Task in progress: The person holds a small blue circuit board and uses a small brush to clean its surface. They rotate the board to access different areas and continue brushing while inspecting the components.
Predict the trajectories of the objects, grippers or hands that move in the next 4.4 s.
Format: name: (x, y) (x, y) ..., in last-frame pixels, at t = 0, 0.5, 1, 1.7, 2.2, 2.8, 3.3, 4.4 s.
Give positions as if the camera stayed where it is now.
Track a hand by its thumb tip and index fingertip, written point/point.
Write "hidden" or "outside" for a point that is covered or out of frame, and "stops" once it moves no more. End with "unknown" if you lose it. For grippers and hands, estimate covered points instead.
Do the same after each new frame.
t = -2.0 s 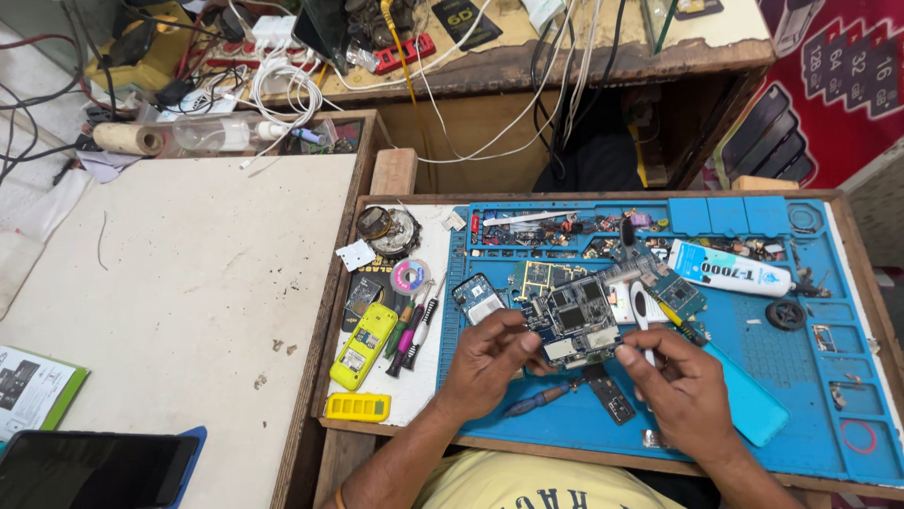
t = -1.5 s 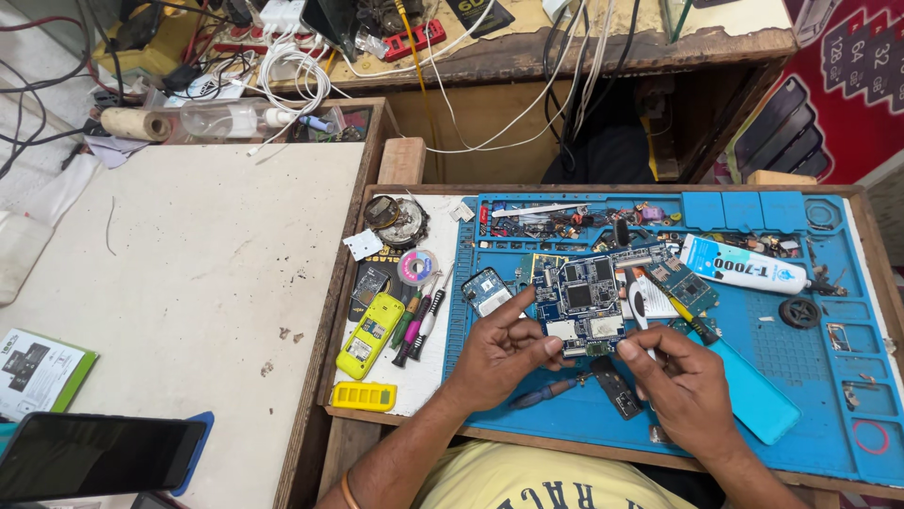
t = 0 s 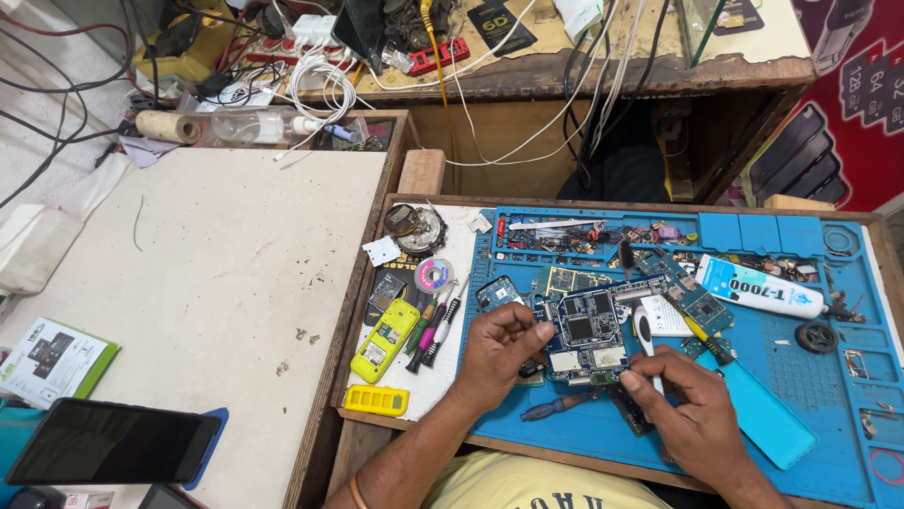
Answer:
small blue circuit board: (585, 335) (592, 348) (619, 364) (642, 357) (624, 370) (620, 374) (617, 370) (590, 332)
black and white toothbrush: (646, 336) (651, 336) (649, 319) (677, 313) (652, 316) (649, 319) (651, 317) (637, 340)
left hand: (548, 328)/(543, 335) (552, 339)/(555, 343) (583, 383)/(578, 360) (573, 373)/(551, 310) (595, 448)/(576, 326) (590, 451)/(580, 330) (592, 449)/(578, 328) (580, 415)/(541, 297)
right hand: (631, 382)/(628, 379) (637, 377)/(630, 365) (639, 361)/(641, 362) (673, 351)/(668, 352) (653, 357)/(648, 362) (657, 356)/(645, 356) (661, 352)/(643, 357) (641, 373)/(630, 378)

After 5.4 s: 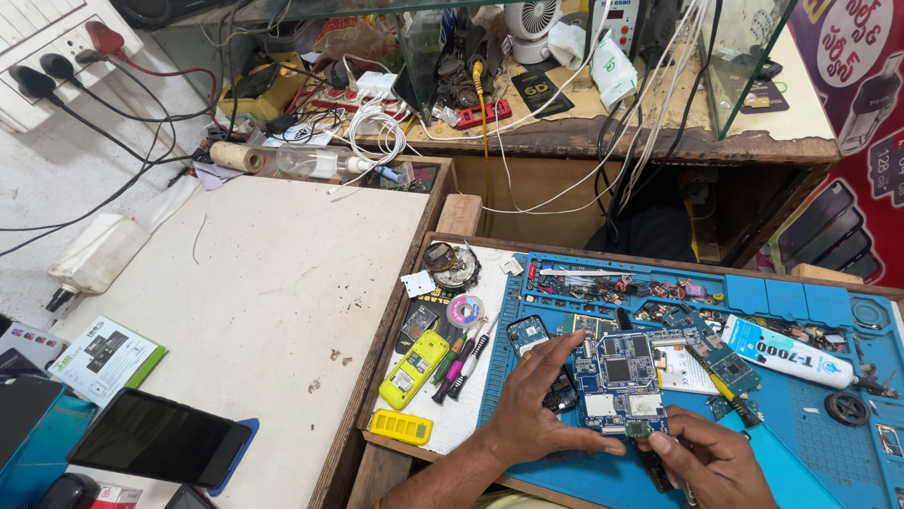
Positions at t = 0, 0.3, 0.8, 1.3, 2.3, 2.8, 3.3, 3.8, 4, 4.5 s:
left hand: (608, 461)/(575, 341) (609, 457)/(575, 339) (613, 451)/(577, 335) (610, 453)/(575, 338) (610, 438)/(578, 335) (610, 448)/(579, 332) (610, 452)/(579, 341) (608, 458)/(579, 341) stops
right hand: (658, 435)/(647, 436) (660, 434)/(648, 432) (663, 433)/(650, 434) (663, 436)/(648, 439) (668, 424)/(650, 432) (668, 428)/(655, 424) (668, 428)/(657, 426) stops

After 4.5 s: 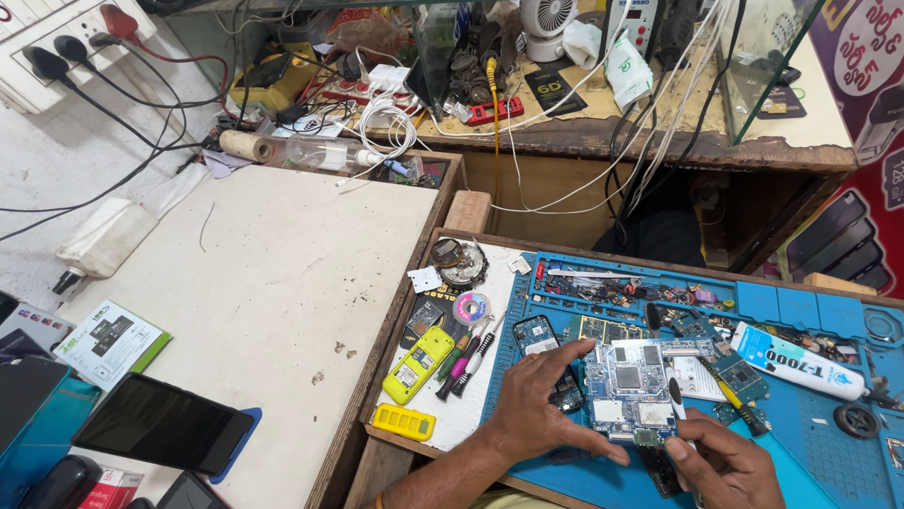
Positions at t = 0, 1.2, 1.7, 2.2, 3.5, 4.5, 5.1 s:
small blue circuit board: (630, 387) (643, 389) (645, 388) (641, 384) (611, 357) (594, 365) (587, 370)
black and white toothbrush: (677, 397) (693, 395) (688, 397) (685, 397) (663, 400) (635, 417) (664, 396)
left hand: (612, 468)/(586, 350) (616, 458)/(595, 354) (613, 452)/(595, 349) (615, 439)/(595, 333) (581, 367)/(599, 354) (556, 346)/(573, 361) (553, 346)/(565, 364)
right hand: (676, 442)/(670, 431) (699, 434)/(684, 430) (694, 441)/(681, 433) (685, 438)/(674, 429) (671, 427)/(675, 382) (647, 449)/(639, 411) (667, 435)/(665, 403)

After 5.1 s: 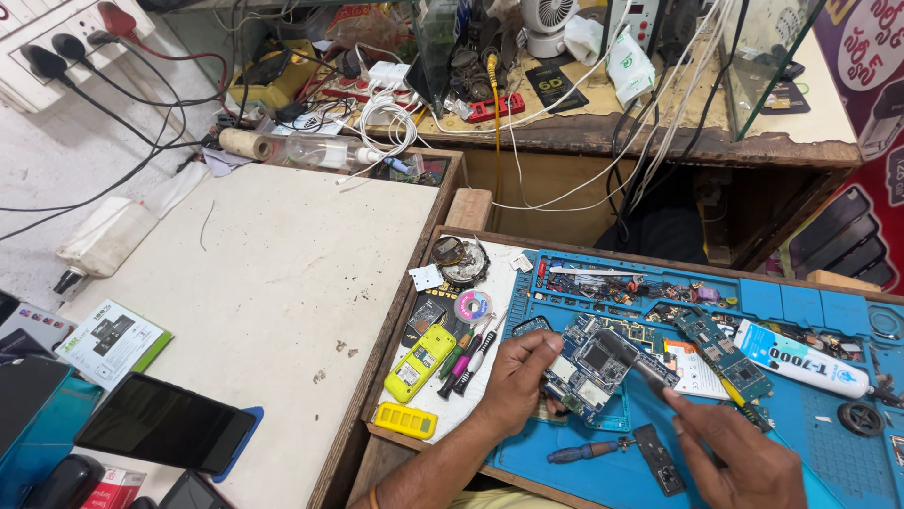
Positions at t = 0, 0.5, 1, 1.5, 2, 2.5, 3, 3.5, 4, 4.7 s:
small blue circuit board: (590, 366) (593, 383) (596, 386) (594, 365) (598, 364) (591, 343) (602, 345) (621, 360) stops
black and white toothbrush: (668, 392) (652, 405) (660, 404) (648, 404) (667, 392) (645, 409) (642, 405) (704, 373) (712, 376) (700, 379)
left hand: (556, 342)/(568, 360) (566, 351)/(579, 366) (569, 353)/(575, 377) (556, 340)/(571, 355) (562, 341)/(577, 357) (550, 330)/(567, 346) (564, 343)/(577, 354) (588, 377)/(587, 379) stops
right hand: (671, 430)/(669, 399) (666, 440)/(657, 408) (677, 435)/(674, 404) (665, 446)/(652, 409) (679, 430)/(674, 397) (663, 443)/(648, 412) (662, 442)/(652, 405) (712, 413)/(715, 383) (721, 411)/(723, 384) (713, 414)/(713, 386)

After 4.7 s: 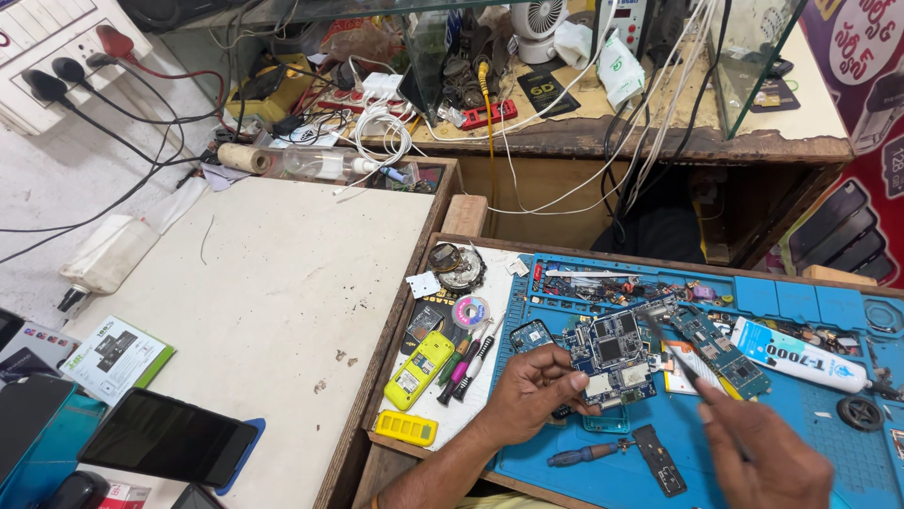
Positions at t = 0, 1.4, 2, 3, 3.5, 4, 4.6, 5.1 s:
small blue circuit board: (610, 359) (611, 359) (607, 354) (604, 348) (606, 351) (608, 355) (609, 356) (595, 342)
black and white toothbrush: (694, 379) (641, 398) (641, 401) (760, 370) (735, 372) (734, 371) (717, 372) (666, 387)
left hand: (579, 377)/(579, 381) (586, 388)/(578, 391) (577, 376)/(574, 376) (570, 365)/(571, 365) (571, 365)/(570, 368) (573, 369)/(574, 372) (574, 371)/(575, 372) (564, 359)/(564, 363)
right hand: (707, 414)/(707, 386) (650, 435)/(648, 404) (649, 436)/(648, 403) (763, 395)/(778, 373) (739, 402)/(750, 373) (740, 404)/(749, 378) (726, 408)/(729, 382) (676, 421)/(676, 393)

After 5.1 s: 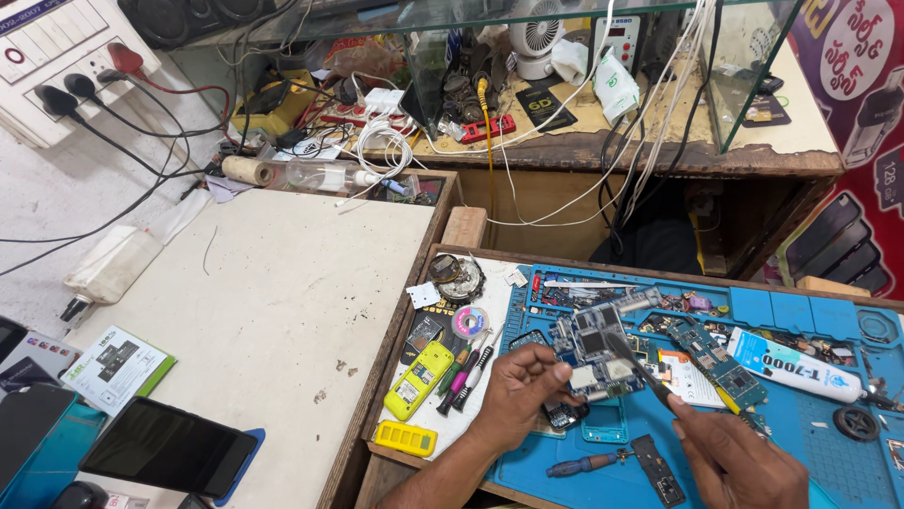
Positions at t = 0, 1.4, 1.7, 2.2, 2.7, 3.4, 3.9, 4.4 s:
small blue circuit board: (595, 351) (568, 321) (565, 322) (572, 329) (592, 353) (596, 360) (605, 362) (595, 350)
black and white toothbrush: (665, 396) (639, 409) (671, 387) (660, 402) (637, 414) (661, 397) (634, 418) (627, 417)
left hand: (564, 368)/(564, 372) (551, 352)/(550, 355) (557, 362)/(555, 358) (565, 367)/(565, 358) (578, 387)/(567, 383) (578, 392)/(574, 386) (583, 397)/(576, 389) (577, 387)/(567, 379)
right hand: (677, 430)/(676, 402) (652, 447)/(645, 408) (683, 424)/(680, 391) (666, 430)/(663, 401) (655, 445)/(651, 415) (674, 432)/(675, 402) (649, 455)/(645, 416) (642, 453)/(638, 414)

